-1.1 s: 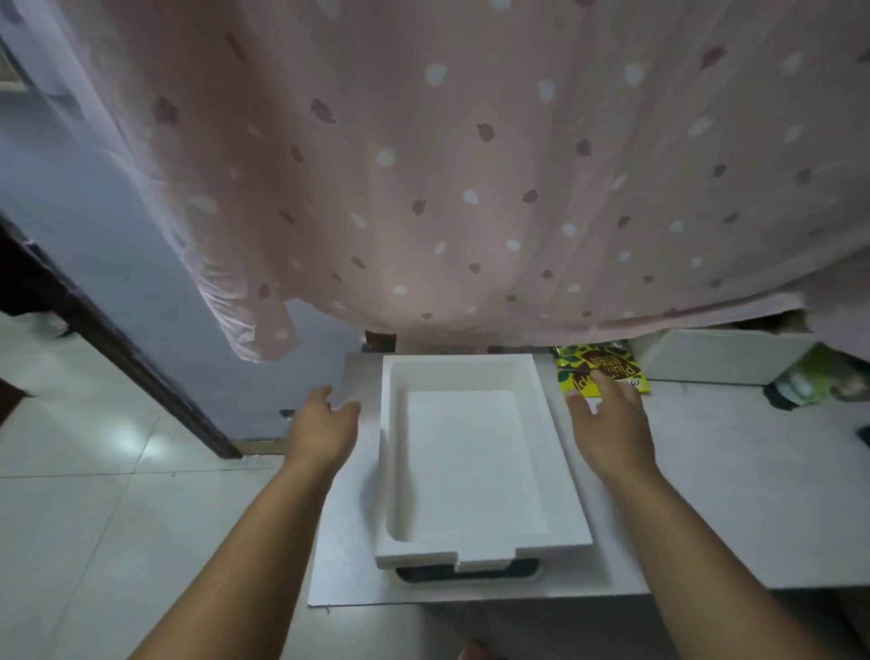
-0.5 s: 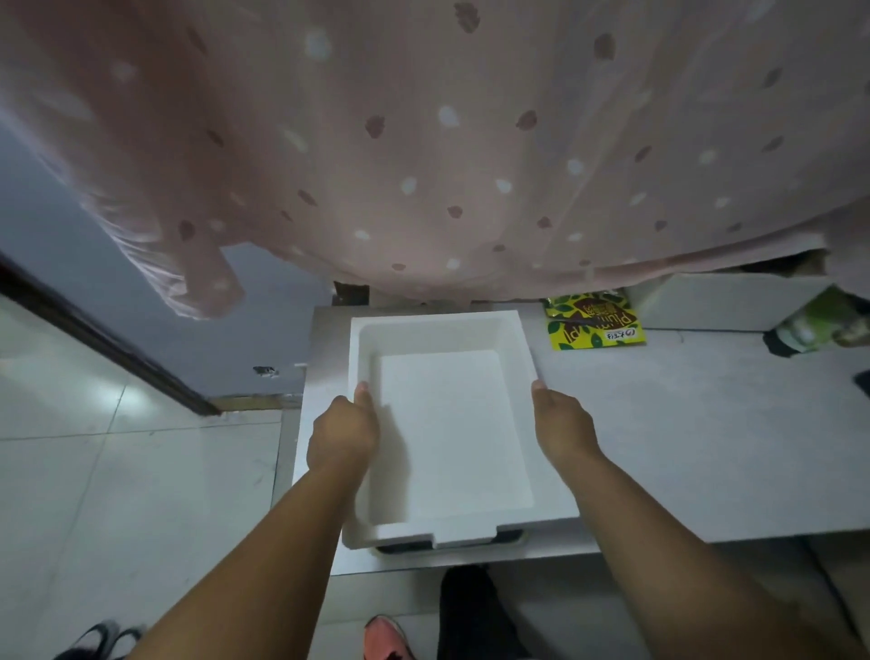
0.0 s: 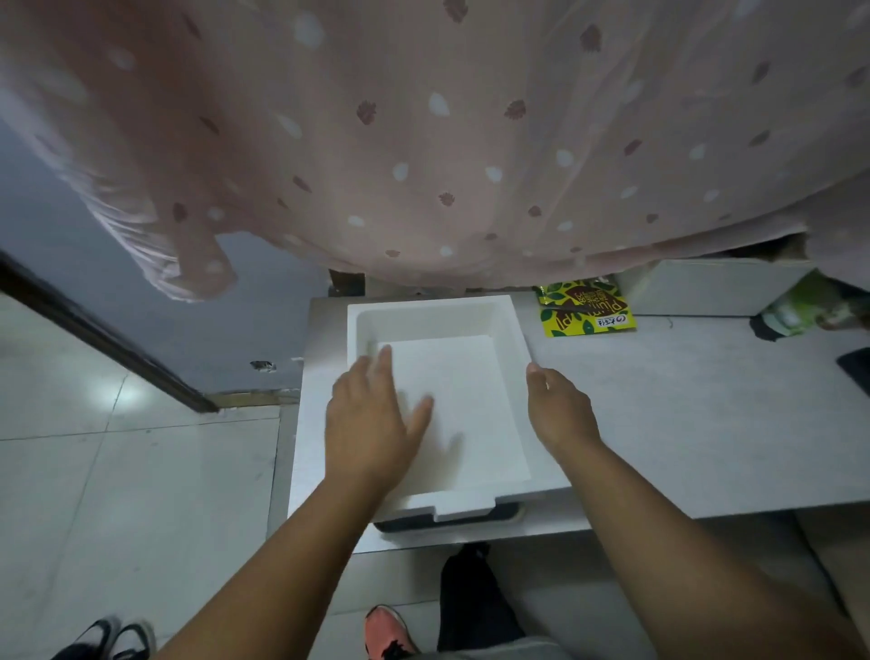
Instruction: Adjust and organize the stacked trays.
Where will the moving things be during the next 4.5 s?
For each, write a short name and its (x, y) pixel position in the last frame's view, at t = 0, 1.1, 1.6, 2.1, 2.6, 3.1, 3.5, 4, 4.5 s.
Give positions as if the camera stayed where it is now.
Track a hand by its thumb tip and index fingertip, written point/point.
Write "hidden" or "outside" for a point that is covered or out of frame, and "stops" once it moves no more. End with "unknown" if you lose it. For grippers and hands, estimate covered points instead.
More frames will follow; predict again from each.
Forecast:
white rectangular plastic tray: (446, 401) (446, 401) (446, 401) (446, 401) (444, 403) (446, 406) (447, 405) (450, 400) (456, 382)
left hand: (425, 392)/(384, 350) (423, 332)/(411, 289) (424, 337)/(403, 298) (479, 480)/(462, 461) (460, 509)/(441, 495) (454, 495)/(438, 490) (445, 493)/(446, 485) (467, 475)/(458, 468) (485, 459)/(471, 426)
right hand: (541, 364)/(532, 378) (471, 318)/(490, 282) (463, 319)/(478, 292) (484, 415)/(479, 406) (478, 579)/(477, 527) (479, 581)/(478, 513) (489, 568)/(481, 492) (467, 562)/(475, 487) (472, 567)/(467, 494)

